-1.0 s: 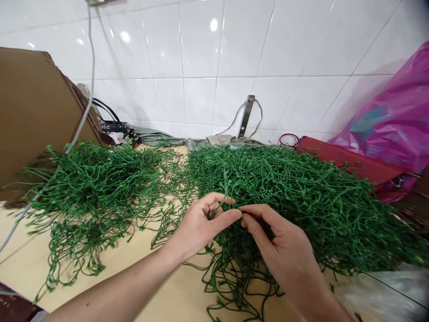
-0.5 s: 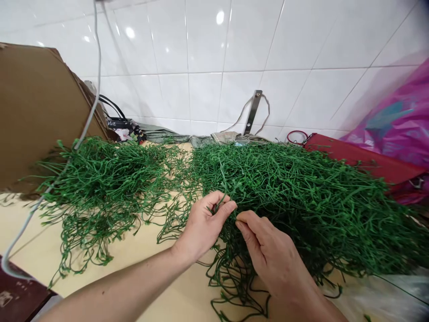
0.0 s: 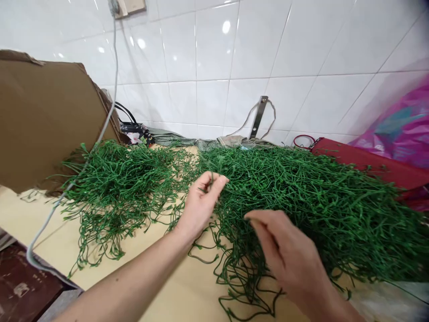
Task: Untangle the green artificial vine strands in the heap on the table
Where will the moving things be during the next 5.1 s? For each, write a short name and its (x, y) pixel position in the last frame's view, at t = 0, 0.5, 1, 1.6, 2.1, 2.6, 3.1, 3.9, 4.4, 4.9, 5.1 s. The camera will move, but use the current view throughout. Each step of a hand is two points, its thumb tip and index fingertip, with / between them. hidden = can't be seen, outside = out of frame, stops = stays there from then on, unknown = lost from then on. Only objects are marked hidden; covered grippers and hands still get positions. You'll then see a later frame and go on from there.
green artificial vine sprig: (216, 177) (227, 193) (241, 203) (241, 205) (244, 208) (239, 199) (243, 203) (242, 205) (245, 206) (241, 205) (245, 205)
left hand: (221, 173)/(218, 185) (247, 197)/(238, 203) (254, 207)/(245, 210) (252, 204)/(243, 201) (254, 215)/(251, 206) (242, 197)/(240, 203) (244, 201)/(239, 210) (247, 207)/(238, 223) (247, 208)/(231, 226) (245, 204)/(244, 222) (249, 208)/(239, 227)
right hand: (251, 231)/(238, 227) (265, 213)/(262, 187) (253, 213)/(246, 209) (253, 213)/(250, 213) (262, 208)/(260, 212) (268, 206)/(257, 202) (276, 202)/(267, 202) (250, 211)/(247, 215) (284, 202)/(285, 216) (275, 203)/(264, 184) (260, 209)/(248, 199)

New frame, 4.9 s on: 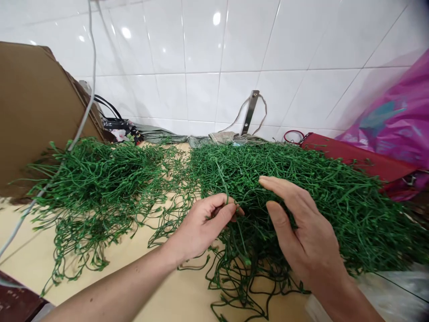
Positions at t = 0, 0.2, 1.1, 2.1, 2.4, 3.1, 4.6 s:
left hand: (236, 204)/(235, 223) (240, 209)/(230, 229) (241, 213)/(236, 222) (243, 200)/(238, 207) (245, 211)/(240, 210) (240, 205)/(235, 207) (242, 203)/(236, 212)
right hand: (267, 202)/(256, 182) (252, 209)/(239, 199) (249, 215)/(246, 220) (299, 190)/(288, 169) (248, 213)/(243, 194) (241, 215)/(241, 207) (242, 216)/(243, 237)

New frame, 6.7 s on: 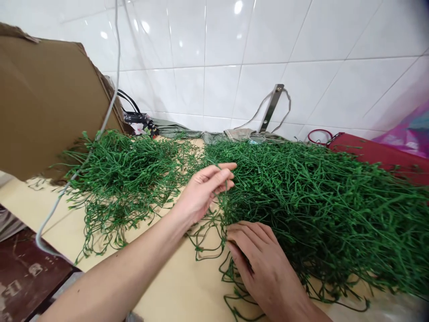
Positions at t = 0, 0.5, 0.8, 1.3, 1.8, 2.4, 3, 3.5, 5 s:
green artificial vine sprig: (223, 181) (140, 146) hidden hidden hidden hidden hidden hidden hidden
green artificial vine sprig: hidden hidden hidden hidden (236, 180) (274, 205) (274, 202) (257, 200) (258, 212)
left hand: (231, 171)/(234, 171) (125, 94)/(149, 73) unknown
right hand: (232, 239)/(225, 241) (233, 240)/(225, 240) (235, 240)/(224, 240) (234, 240)/(223, 238) (257, 226)/(249, 220) (282, 209)/(273, 210) (309, 197)/(303, 194) (290, 216)/(284, 199) (274, 214)/(261, 211)

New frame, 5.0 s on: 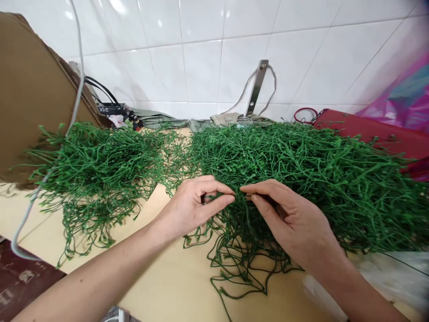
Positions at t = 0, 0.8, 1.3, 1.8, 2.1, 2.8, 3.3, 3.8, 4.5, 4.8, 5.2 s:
left hand: (232, 198)/(234, 199) (237, 204)/(239, 213) (233, 193)/(234, 204) (238, 202)/(228, 217) (230, 190)/(216, 209) (235, 198)/(235, 206) (236, 206)/(233, 209) (234, 193)/(227, 207) (231, 190)/(228, 196) (232, 192)/(229, 197) (237, 196)/(233, 206)
right hand: (254, 195)/(241, 194) (251, 197)/(241, 196) (275, 186)/(267, 161) (247, 200)/(238, 200) (285, 176)/(280, 176) (243, 201)/(238, 192) (247, 202)/(235, 200) (323, 168)/(309, 165) (249, 194)/(239, 195) (243, 196)/(238, 199) (254, 193)/(249, 195)

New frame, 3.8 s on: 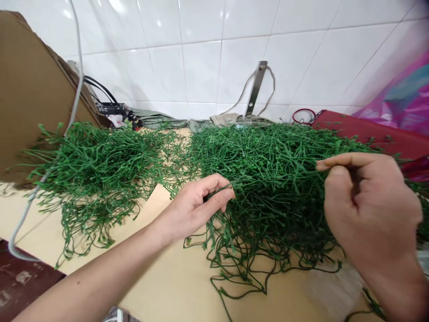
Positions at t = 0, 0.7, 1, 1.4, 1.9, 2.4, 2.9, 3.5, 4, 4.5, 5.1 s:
green artificial vine sprig: (238, 189) (232, 198) (235, 196) (239, 198) (221, 183) (234, 187) (232, 191) (199, 170) (222, 174) (228, 177) (211, 182)
left hand: (234, 192)/(228, 207) (231, 190)/(228, 196) (232, 192)/(229, 197) (237, 196)/(233, 206) (222, 180)/(217, 191) (232, 185)/(227, 192) (233, 187)/(232, 192) (196, 153)/(194, 164) (221, 169)/(223, 175) (229, 175)/(227, 179) (218, 168)/(214, 175)
right hand: (322, 168)/(309, 165) (249, 194)/(239, 195) (243, 196)/(238, 199) (254, 193)/(250, 194) (297, 180)/(285, 192) (238, 199)/(232, 188) (244, 195)/(236, 203) (266, 186)/(257, 190) (268, 182)/(255, 176) (260, 188)/(253, 169) (237, 209)/(225, 220)

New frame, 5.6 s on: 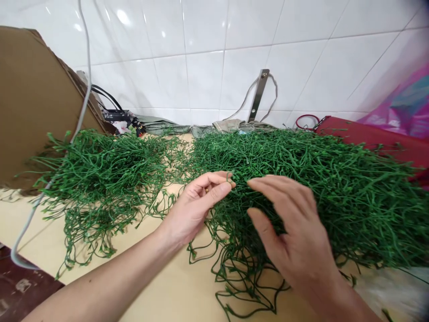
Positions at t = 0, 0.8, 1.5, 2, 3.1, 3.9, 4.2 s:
green artificial vine sprig: (231, 182) (242, 198) (244, 205) (245, 211) (237, 190) (244, 200) (247, 207)
left hand: (234, 185)/(230, 189) (238, 201)/(238, 205) (241, 210)/(233, 218) (249, 217)/(223, 234) (240, 196)/(243, 202) (245, 209)/(239, 217) (248, 214)/(240, 223)
right hand: (252, 206)/(247, 184) (251, 203)/(247, 203) (254, 207)/(249, 213) (251, 211)/(249, 227) (284, 196)/(270, 181) (253, 207)/(243, 199) (257, 210)/(251, 212)

